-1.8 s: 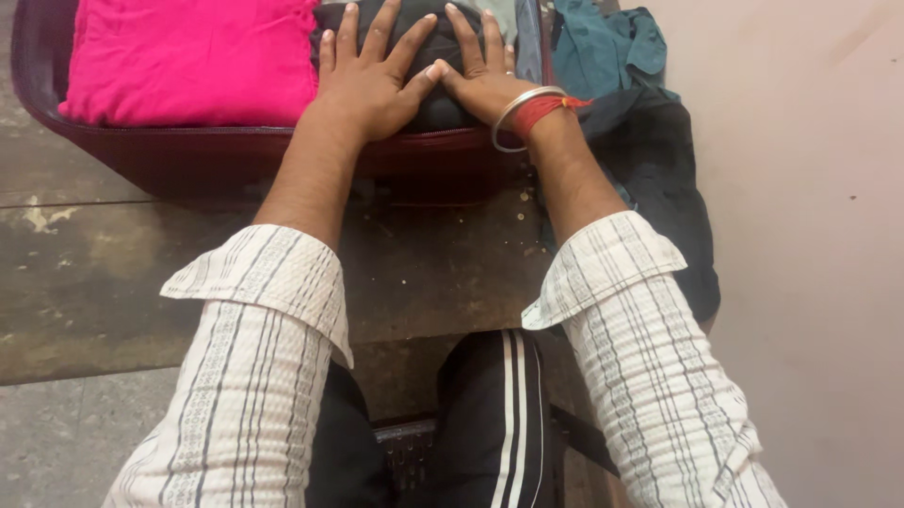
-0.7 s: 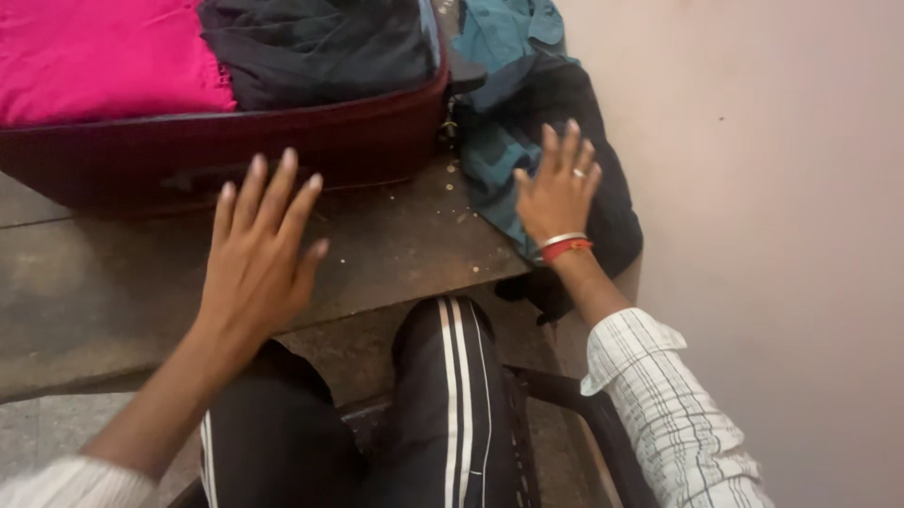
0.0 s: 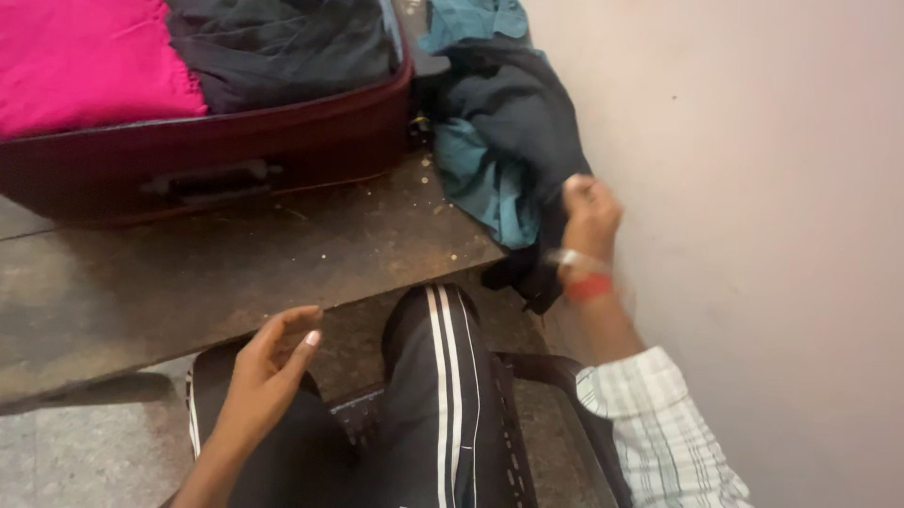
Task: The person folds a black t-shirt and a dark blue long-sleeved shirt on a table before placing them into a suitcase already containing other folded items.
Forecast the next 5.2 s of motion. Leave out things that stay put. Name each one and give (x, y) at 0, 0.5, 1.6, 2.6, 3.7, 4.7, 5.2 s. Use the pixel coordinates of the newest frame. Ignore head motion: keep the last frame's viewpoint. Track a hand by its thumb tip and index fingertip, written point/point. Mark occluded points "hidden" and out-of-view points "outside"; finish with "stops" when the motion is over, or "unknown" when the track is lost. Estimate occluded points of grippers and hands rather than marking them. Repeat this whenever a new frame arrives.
dark navy long-sleeved button shirt: (537, 141) (418, 353) (409, 389) (259, 335) (294, 274) (345, 302) (340, 332)
left hand: (316, 336)/(318, 311) (379, 374)/(346, 342) (346, 377)/(342, 345) (76, 280)/(72, 239) outside (369, 383)/(359, 358) (362, 413)/(352, 396)
right hand: (574, 184)/(565, 192) outside (373, 507)/(338, 475) (351, 385)/(351, 373) (541, 69)/(518, 101) (439, 299)/(449, 290) (417, 421)/(424, 428)

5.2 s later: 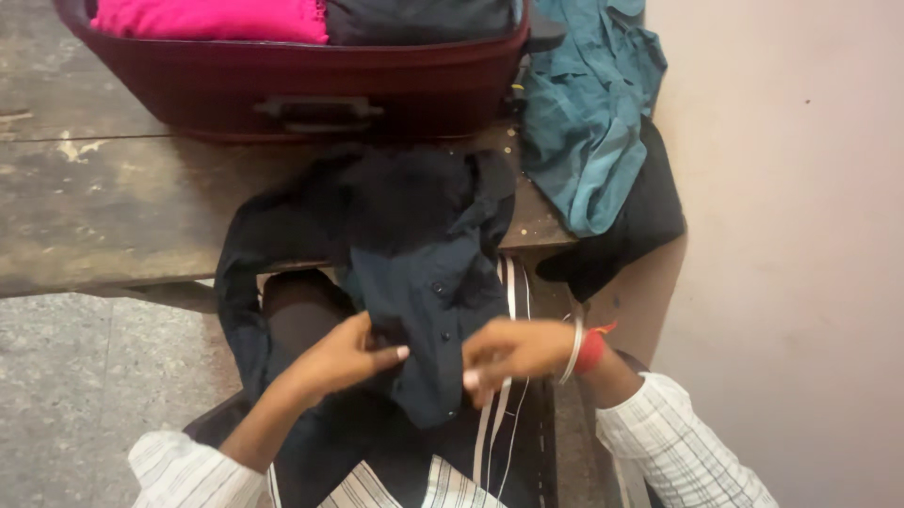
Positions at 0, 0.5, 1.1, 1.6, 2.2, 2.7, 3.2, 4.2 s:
dark navy long-sleeved button shirt: (395, 275) (401, 303) (408, 315) (396, 327) (384, 339) (381, 356) stops
left hand: (408, 355)/(397, 338) (402, 403)/(377, 385) (399, 224)/(401, 207) (401, 232)/(361, 182) (353, 247)/(349, 266) (379, 269)/(389, 269) (344, 250)/(361, 256) (332, 257)/(331, 232)
right hand: (465, 372)/(468, 380) (494, 234)/(499, 225) (474, 228)/(477, 229) (455, 212)/(477, 171) (460, 249)/(459, 201) (448, 242)/(457, 212) (485, 213)/(472, 232) (482, 216)/(467, 230)

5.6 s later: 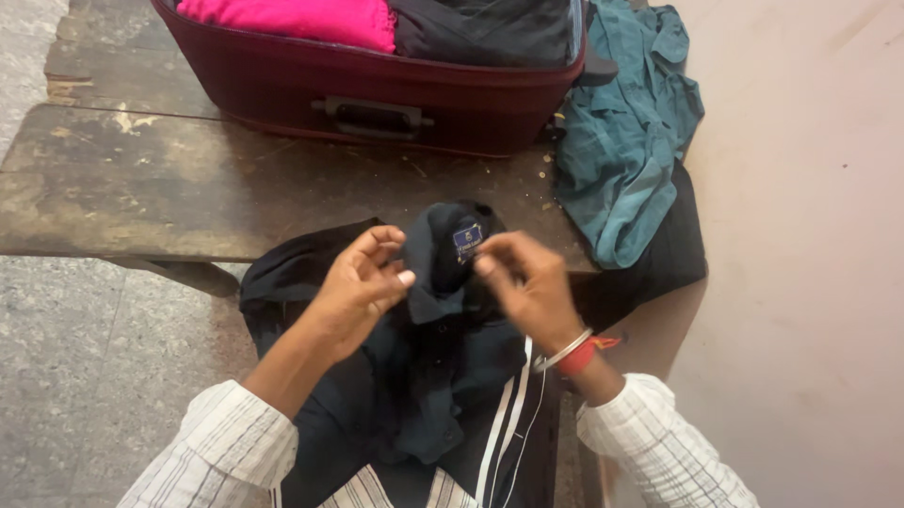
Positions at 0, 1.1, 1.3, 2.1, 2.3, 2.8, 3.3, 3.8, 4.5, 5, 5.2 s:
dark navy long-sleeved button shirt: (410, 360) (458, 327) (476, 391) (624, 384) (608, 389) (512, 124) (426, 315) (431, 333) (445, 377) (467, 368) (478, 388)
left hand: (411, 279)/(400, 241) (413, 329)/(415, 309) (544, 497)/(556, 420) (461, 413)/(453, 376) (455, 414)/(462, 354) (183, 219)/(181, 173) (153, 490)/(176, 429) (415, 224)/(404, 178) (468, 279)/(447, 330) (540, 257)/(552, 225) (674, 347)/(719, 305)
right hand: (484, 262)/(484, 251) (636, 265)/(693, 222) (565, 388)/(535, 332) (729, 361)/(736, 367) (720, 333)/(727, 354) (771, 188)/(789, 172) outside/(671, 441) (571, 262)/(599, 243) (581, 380)/(586, 370) (598, 451)/(585, 420) (626, 386)/(647, 291)

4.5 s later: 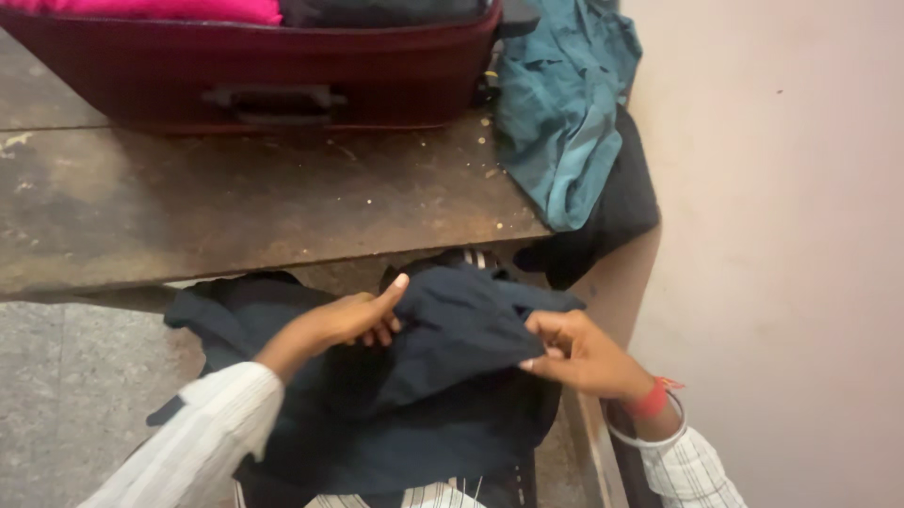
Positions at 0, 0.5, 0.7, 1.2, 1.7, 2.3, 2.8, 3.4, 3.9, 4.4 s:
dark navy long-sleeved button shirt: (395, 381) (403, 375) (407, 398) (396, 384) (358, 297) (370, 308) (361, 301) (334, 295) (348, 316) (351, 326)
left hand: (403, 278)/(394, 332) (449, 251)/(460, 215) (580, 336)/(619, 286) (305, 365)/(300, 323) (135, 152)/(100, 139) (195, 199)/(154, 149) (131, 164)/(113, 166) (98, 244)/(69, 257) (132, 429)/(138, 416) (143, 411)/(114, 380)
right hand: (523, 369)/(528, 357) (541, 441)/(529, 409) (558, 373)/(571, 271) (750, 225)/(718, 219) outside (517, 237)/(541, 187) (466, 243)/(474, 189) (448, 299)/(463, 239) (495, 487)/(493, 466) (527, 288)/(521, 282)

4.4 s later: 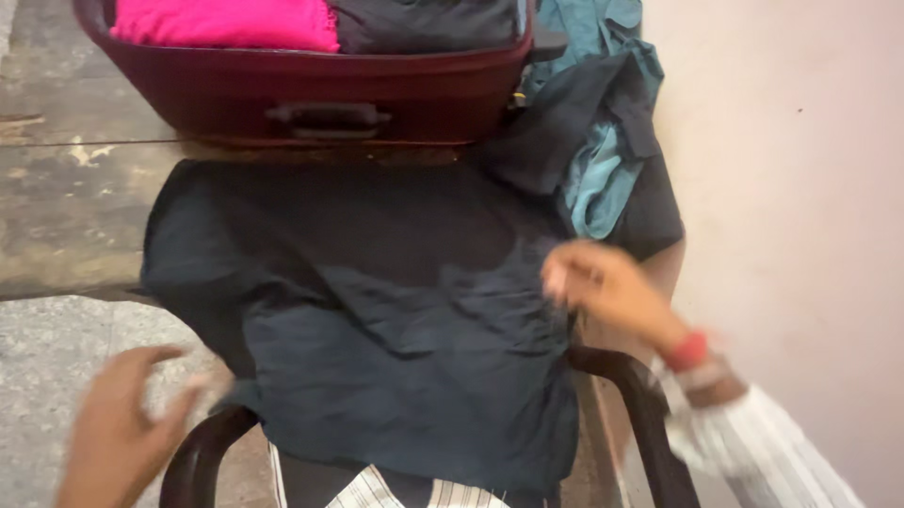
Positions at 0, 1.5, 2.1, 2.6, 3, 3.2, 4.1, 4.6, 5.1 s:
left hand: (200, 381)/(176, 351) (350, 431)/(354, 411) (366, 234)/(341, 224) (216, 208)/(209, 206) (170, 279)/(119, 268) (141, 272)/(78, 265) (234, 229)/(239, 211) (211, 205)/(201, 197) (197, 236)/(198, 199)
right hand: (553, 278)/(547, 274) (602, 85)/(624, 48) (440, 308)/(405, 281) (478, 229)/(478, 178) (486, 235)/(479, 192) (484, 237)/(481, 191) (466, 223)/(472, 181) (467, 222)/(471, 180) (460, 209)/(463, 163)

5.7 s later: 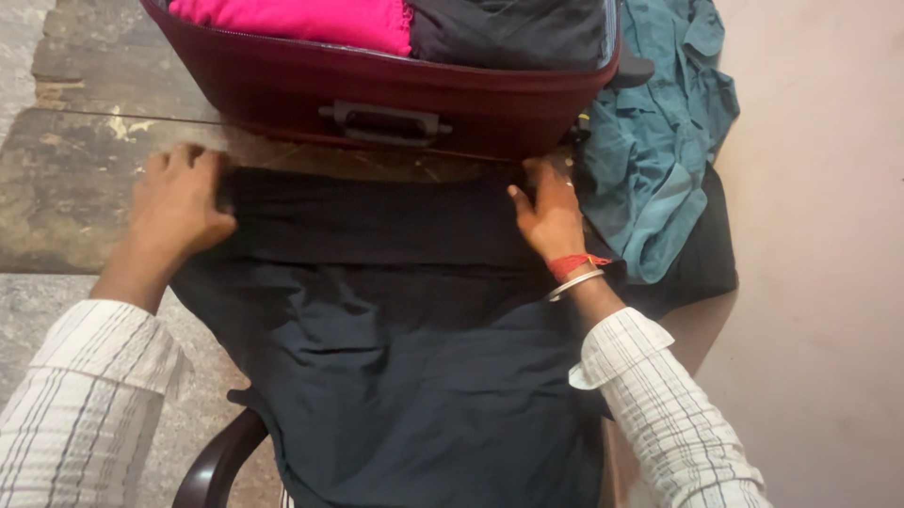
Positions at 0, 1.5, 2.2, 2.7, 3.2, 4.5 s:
dark navy long-sleeved button shirt: (410, 332) (415, 383) (418, 291) (404, 293) (407, 287) (400, 295)
left hand: (230, 211)/(221, 156) (260, 294)/(251, 271) (249, 149)/(254, 129) (308, 238)/(301, 192) (300, 232)/(301, 191) (367, 237)/(358, 178)
right hand: (513, 191)/(529, 164) (533, 274)/(543, 248) (551, 165)/(567, 155) (583, 232)/(592, 207) (612, 185)/(617, 170) (452, 235)/(457, 187)

